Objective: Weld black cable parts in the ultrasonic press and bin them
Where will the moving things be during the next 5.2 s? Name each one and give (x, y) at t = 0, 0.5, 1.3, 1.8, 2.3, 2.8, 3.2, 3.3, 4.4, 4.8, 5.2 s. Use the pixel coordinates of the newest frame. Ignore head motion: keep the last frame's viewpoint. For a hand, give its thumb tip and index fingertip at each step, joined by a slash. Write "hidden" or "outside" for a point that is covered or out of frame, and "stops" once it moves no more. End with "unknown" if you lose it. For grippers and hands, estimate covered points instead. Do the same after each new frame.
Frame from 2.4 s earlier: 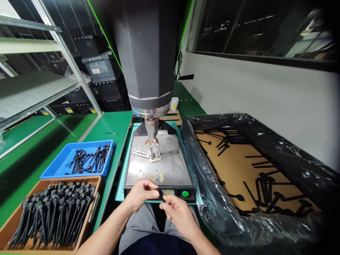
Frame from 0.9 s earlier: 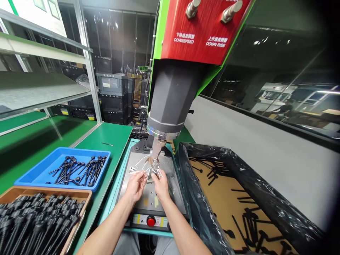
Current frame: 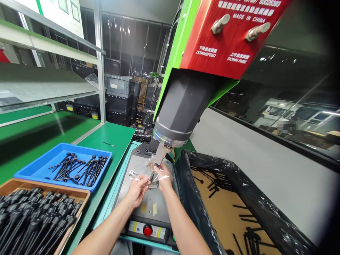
left hand: (149, 177)/(146, 179) (146, 178)/(144, 179) (144, 182)/(141, 183) (145, 184)/(141, 185) (144, 185)/(140, 185) (121, 206)/(114, 199) (118, 219)/(114, 206) (118, 219)/(114, 206) (146, 185)/(148, 186) (147, 180)/(145, 180) (147, 177)/(146, 178)
right hand: (155, 166)/(156, 162) (158, 169)/(159, 163) (176, 183)/(170, 182) (176, 186)/(172, 184) (174, 188)/(167, 186) (180, 225)/(183, 220) (179, 233)/(185, 225) (179, 234)/(185, 225) (181, 234)/(186, 225) (156, 209)/(155, 200) (157, 178)/(162, 169)

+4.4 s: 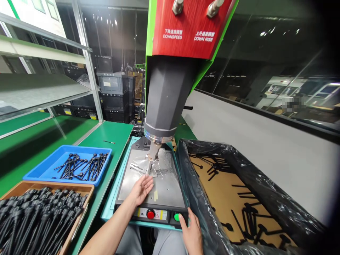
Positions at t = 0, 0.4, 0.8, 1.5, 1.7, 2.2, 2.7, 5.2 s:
black cable with round head: (149, 169) (149, 169) (149, 169) (154, 165) (150, 182) (162, 203) (150, 203) hidden
left hand: (145, 175)/(148, 176) (145, 170)/(143, 170) (144, 166)/(143, 168) (144, 163)/(143, 165) (142, 167)/(141, 168) (145, 193)/(143, 191) (149, 200)/(147, 192) unknown
right hand: (181, 214)/(186, 207) (156, 195)/(156, 188) (154, 167)/(159, 159) (155, 157)/(155, 153) (155, 170)/(155, 168) (156, 202)/(158, 195) (151, 208)/(149, 199) unknown

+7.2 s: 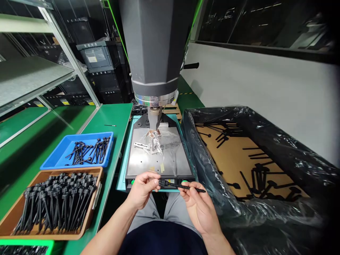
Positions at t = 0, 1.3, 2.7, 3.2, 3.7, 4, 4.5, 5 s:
black cable with round head: (182, 186) (164, 197) (159, 154) (151, 143) stops
clear plastic film: (161, 142) (161, 142) (161, 141) (157, 142) (156, 143) (157, 144) (165, 142) (171, 142)
left hand: (158, 181)/(159, 177) (159, 183)/(161, 179) (143, 150)/(142, 150) (147, 150)/(146, 149) (147, 150)/(145, 150) (146, 152)/(144, 153) (150, 155)/(146, 156) (154, 157)/(150, 158)
right hand: (192, 187)/(191, 185) (165, 193)/(160, 189) (156, 145)/(157, 141) (152, 134)/(154, 130) (153, 133)/(153, 131) (159, 136)/(159, 132) (176, 137)/(177, 132) (187, 151)/(178, 147)

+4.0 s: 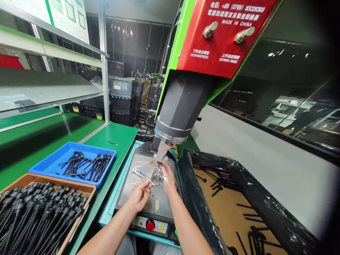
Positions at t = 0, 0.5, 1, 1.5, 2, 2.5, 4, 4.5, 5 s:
clear plastic film: (160, 174) (167, 175) (174, 176) (176, 178) stops
left hand: (149, 180)/(147, 181) (152, 184)/(147, 184) (155, 187)/(150, 188) (157, 188)/(152, 189) (156, 189)/(152, 189) (127, 212)/(122, 205) (152, 193)/(151, 193) (147, 189)/(146, 188) (153, 190)/(150, 183)
right hand: (163, 166)/(162, 162) (177, 172)/(179, 167) (187, 190)/(178, 183) (186, 184)/(187, 185) (184, 185)/(184, 187) (187, 217)/(189, 214) unknown

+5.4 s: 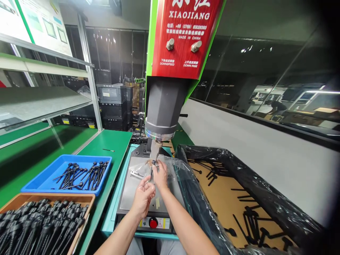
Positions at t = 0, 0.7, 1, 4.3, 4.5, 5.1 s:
black cable with round head: (152, 171) (157, 182) (161, 223) hidden hidden hidden
left hand: (155, 186)/(150, 177) (150, 183)/(144, 173) (147, 195)/(144, 188) unknown
right hand: (155, 166)/(156, 161) (159, 174)/(160, 175) (162, 202)/(162, 205) unknown

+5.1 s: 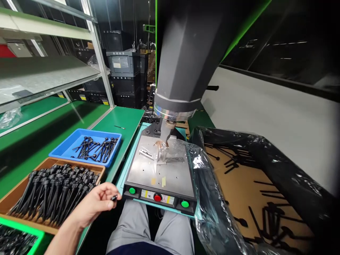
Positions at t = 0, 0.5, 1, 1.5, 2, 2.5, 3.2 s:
black cable with round head: hidden (185, 230) (170, 219) (169, 218) (168, 216) (172, 221) (154, 185)
small black cap: (114, 198) (163, 197) (161, 201) (160, 202) (162, 198) hidden hidden
left hand: (115, 205)/(116, 193) (162, 199)/(164, 192) (160, 204)/(160, 195) (159, 204)/(158, 197) (161, 202)/(164, 196) (156, 171)/(158, 172) (152, 167)/(150, 167)

